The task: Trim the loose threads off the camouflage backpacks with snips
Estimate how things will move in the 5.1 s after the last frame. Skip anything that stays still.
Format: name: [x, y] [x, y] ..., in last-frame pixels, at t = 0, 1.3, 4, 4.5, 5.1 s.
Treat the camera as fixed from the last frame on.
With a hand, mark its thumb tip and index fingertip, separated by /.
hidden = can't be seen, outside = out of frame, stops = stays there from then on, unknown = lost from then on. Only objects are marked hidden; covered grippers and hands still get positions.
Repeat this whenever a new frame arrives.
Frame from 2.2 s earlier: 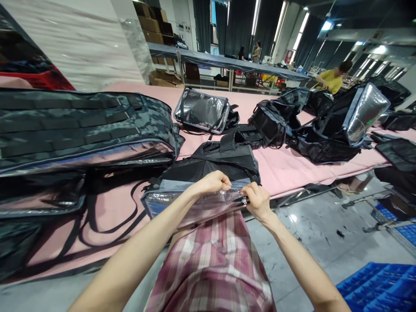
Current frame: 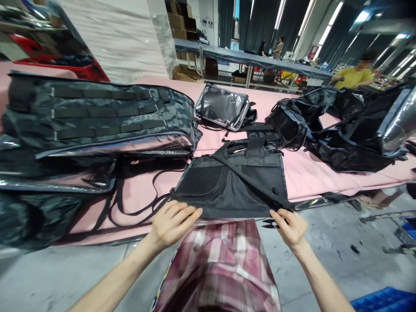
camouflage backpack with silver lining: [234, 180] [244, 179] [238, 190] [238, 195] [247, 204]
black thread snips: [270, 224] [272, 227] hidden [279, 200] [294, 204]
left hand: [191, 213]/[201, 213] [250, 208]/[249, 212] [191, 183]/[191, 188] [215, 164]/[215, 170] [236, 170]/[227, 178]

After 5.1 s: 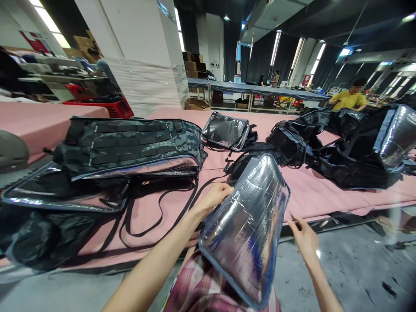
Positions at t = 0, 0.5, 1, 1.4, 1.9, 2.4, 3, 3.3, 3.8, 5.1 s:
camouflage backpack with silver lining: [247, 221] [253, 227] [253, 228] [253, 229] [252, 231] [251, 232] [252, 231] [252, 228] [254, 231] [255, 233]
black thread snips: [296, 223] [256, 211] [254, 213] [251, 215] [256, 210] [262, 211] [250, 215] [249, 214] [261, 206] [264, 206]
left hand: [236, 187]/[228, 196] [248, 203]/[244, 211] [246, 204]/[246, 210] [248, 206]/[243, 214] [250, 208]/[243, 215] [244, 209]/[247, 207] [242, 209]/[241, 215] [244, 209]/[243, 216] [243, 221]/[249, 213] [247, 215]/[248, 219]
right hand: [285, 219]/[290, 217] [259, 217]/[259, 209] [259, 220]/[258, 213] [256, 224]/[254, 216] [261, 217]/[257, 210] [266, 218]/[264, 211] [256, 221]/[253, 215] [254, 220]/[251, 216] [253, 207]/[257, 209] [259, 210]/[261, 218]

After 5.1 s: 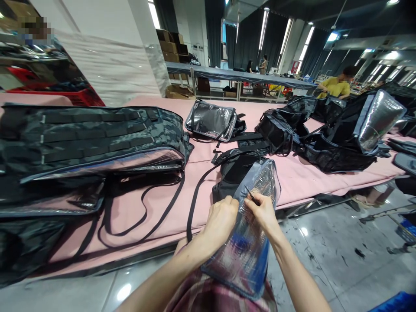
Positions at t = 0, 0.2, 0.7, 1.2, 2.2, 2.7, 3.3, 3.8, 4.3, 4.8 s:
camouflage backpack with silver lining: [242, 221] [242, 221] [241, 222] [236, 225] [240, 223] [209, 200] [225, 214] [215, 216] [228, 218] [233, 217]
black thread snips: [251, 195] [250, 196] [243, 203] [237, 210] [247, 199] [263, 201] [270, 187] [249, 178] [305, 222] [315, 257]
left hand: [234, 205]/[235, 208] [234, 204]/[235, 207] [234, 205]/[236, 209] [226, 209]/[230, 212] [230, 213]/[232, 211] [176, 201]/[175, 201] [195, 244]/[191, 239] [168, 255]/[172, 260] [250, 254]/[249, 254] [283, 250]/[278, 252]
right hand: [246, 199]/[248, 206] [247, 200]/[246, 203] [249, 205]/[251, 209] [243, 212]/[246, 216] [246, 196]/[242, 193] [257, 199]/[253, 200] [261, 187]/[259, 187] [243, 181]/[240, 181] [299, 222]/[303, 212] [310, 259]/[307, 251]

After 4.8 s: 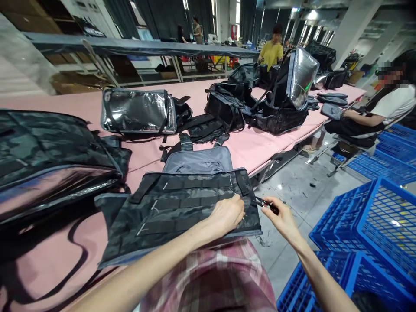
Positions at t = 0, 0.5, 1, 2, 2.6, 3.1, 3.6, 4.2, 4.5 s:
black thread snips: [266, 205] [265, 203] [251, 212] [240, 194] [242, 193] [232, 174] [248, 194] [243, 202] [266, 163]
left hand: [242, 212]/[239, 214] [249, 219]/[250, 213] [240, 206]/[238, 211] [231, 189]/[229, 192] [228, 176]/[230, 177] [223, 176]/[225, 177] [231, 189]/[237, 188] [225, 170]/[227, 170] [229, 183]/[234, 181]
right hand: [263, 208]/[261, 203] [262, 205]/[260, 201] [256, 214]/[253, 209] [245, 195]/[243, 192] [244, 193]/[242, 191] [234, 180]/[233, 178] [245, 197]/[246, 189] [250, 196]/[243, 193] [257, 164]/[260, 175]

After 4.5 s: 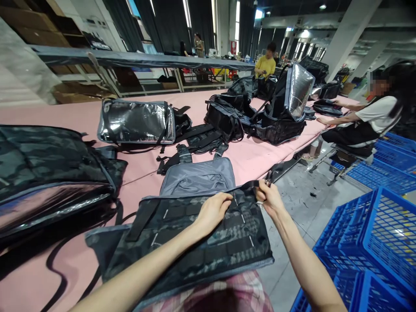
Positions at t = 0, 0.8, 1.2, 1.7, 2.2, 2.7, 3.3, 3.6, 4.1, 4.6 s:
camouflage backpack with silver lining: [190, 234] [183, 236] [181, 237] [182, 238] [185, 238] [184, 239] [185, 240] [180, 241] [180, 241] [184, 240]
black thread snips: [268, 179] [250, 189] [247, 191] [247, 192] [248, 193] [247, 194] [251, 192] [267, 179] [252, 192] [249, 195]
left hand: [228, 200]/[234, 197] [238, 191]/[241, 191] [236, 192]/[241, 191] [236, 194]/[241, 193] [236, 195]/[242, 195] [236, 196]/[241, 196] [242, 199]/[245, 197] [237, 197]/[240, 196] [234, 195]/[243, 190] [243, 203]/[237, 201]
right hand: [258, 179]/[262, 191] [254, 192]/[254, 189] [252, 194]/[252, 190] [251, 194]/[251, 191] [252, 196]/[252, 193] [251, 196]/[251, 194] [253, 191]/[251, 192] [269, 184]/[265, 183] [243, 199]/[252, 205] [240, 197]/[241, 201]

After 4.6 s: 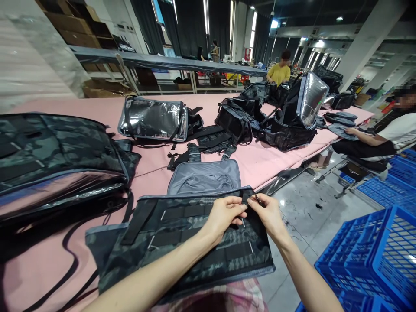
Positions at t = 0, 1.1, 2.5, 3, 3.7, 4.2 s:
black thread snips: [257, 198] [252, 199] [255, 200] [255, 202] [272, 191] [272, 205]
left hand: [251, 206]/[245, 203] [245, 200]/[243, 202] [245, 203]/[246, 204] [248, 202]/[246, 204] [255, 223]/[260, 213] [253, 221]/[253, 219]
right hand: [248, 199]/[249, 204] [255, 202]/[254, 197] [259, 202]/[257, 199] [257, 203]/[255, 200] [262, 196]/[271, 201] [261, 207]/[261, 210]

